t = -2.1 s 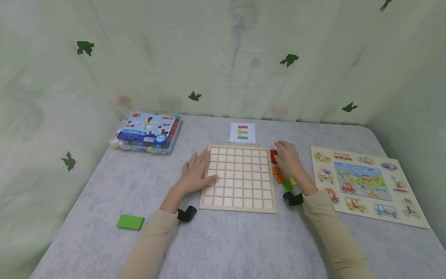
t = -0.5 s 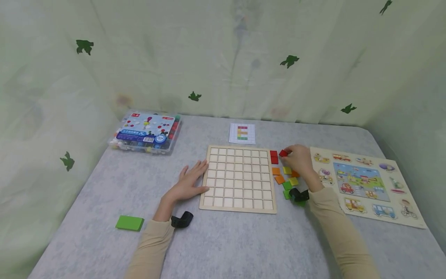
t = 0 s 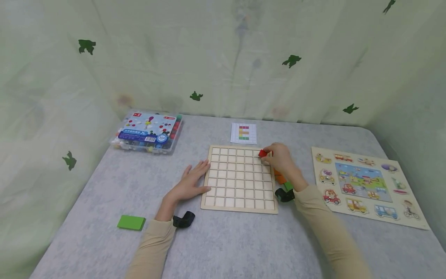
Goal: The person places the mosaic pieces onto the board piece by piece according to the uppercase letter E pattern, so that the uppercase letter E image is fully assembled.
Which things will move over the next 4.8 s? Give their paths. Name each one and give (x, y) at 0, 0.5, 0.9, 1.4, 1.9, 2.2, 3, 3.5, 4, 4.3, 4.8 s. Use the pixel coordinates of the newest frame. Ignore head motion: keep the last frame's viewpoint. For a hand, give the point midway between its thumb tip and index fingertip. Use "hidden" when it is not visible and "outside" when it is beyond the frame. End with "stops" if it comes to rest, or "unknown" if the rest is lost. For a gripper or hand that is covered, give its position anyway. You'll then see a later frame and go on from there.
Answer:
red square tile: (263, 153) (242, 156) (237, 158) (233, 158) stops
red square tile: (277, 161) (277, 161) (277, 161) (277, 161) (277, 161) (277, 161) (277, 161) (279, 161) (265, 158) (251, 157) (243, 158)
right hand: (255, 155) (234, 157) (229, 159) (226, 158) (252, 152) (266, 153) (270, 161) (271, 162) (256, 160) (242, 159) (234, 159)

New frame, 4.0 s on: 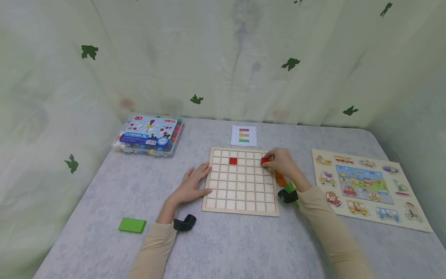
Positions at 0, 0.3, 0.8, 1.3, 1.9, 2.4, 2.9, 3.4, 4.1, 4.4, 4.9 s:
red square tile: (265, 160) (251, 160) (243, 160) stops
red square tile: (277, 156) (277, 156) (277, 156) (277, 156) (277, 156) (276, 155) (277, 156) (277, 157) (264, 157) (253, 160) (249, 161)
right hand: (257, 162) (243, 161) (235, 161) (232, 162) (245, 157) (266, 155) (271, 156) (270, 158) (257, 159) (245, 161) (242, 163)

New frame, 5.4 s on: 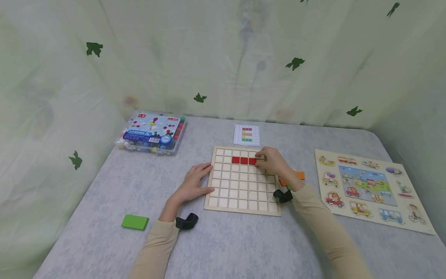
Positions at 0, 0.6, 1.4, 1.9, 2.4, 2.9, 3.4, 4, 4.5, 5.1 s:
yellow square tile: hidden hidden (291, 172) (291, 172) (285, 172) (263, 177) (242, 168) (236, 167) stops
right hand: (248, 160) (267, 161) (283, 168) (284, 173) (278, 172) (256, 177) (235, 168) (229, 167) (230, 166) (265, 164)

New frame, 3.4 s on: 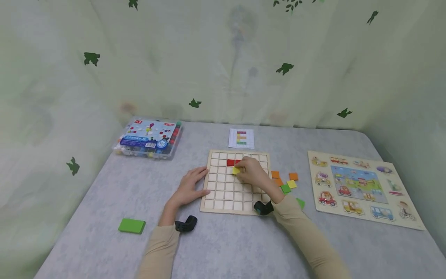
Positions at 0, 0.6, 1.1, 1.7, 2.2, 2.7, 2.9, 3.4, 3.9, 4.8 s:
orange square tile: (275, 174) (275, 174) (275, 174) (275, 174) (275, 174) (275, 174) (275, 175) (275, 175) (271, 175) (234, 177)
right hand: (230, 171) (224, 169) (225, 168) (258, 166) (270, 170) (269, 173) (269, 174) (268, 176) (263, 176) (227, 179)

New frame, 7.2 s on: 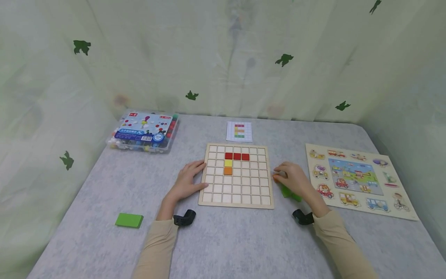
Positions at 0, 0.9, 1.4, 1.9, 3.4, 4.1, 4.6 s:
orange square tile: (277, 177) (275, 174) (256, 172) (242, 171) (237, 171) stops
right hand: (266, 174) (264, 175) (247, 172) (232, 172) (257, 167) (283, 167) (285, 168)

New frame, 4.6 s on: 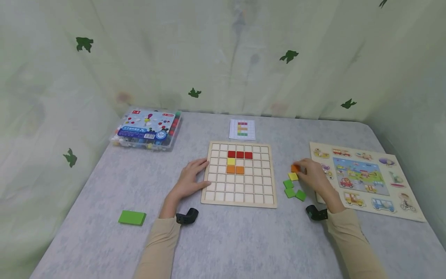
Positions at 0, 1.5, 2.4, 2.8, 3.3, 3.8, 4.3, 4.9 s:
orange square tile: (295, 168) (251, 170) stops
yellow square tile: (293, 177) (293, 177) (293, 177) (293, 177) (292, 177) (291, 177) (293, 177) (278, 174)
right hand: (289, 167) (243, 170) (240, 170) (253, 170) (279, 170) (285, 174) (286, 176) (270, 173)

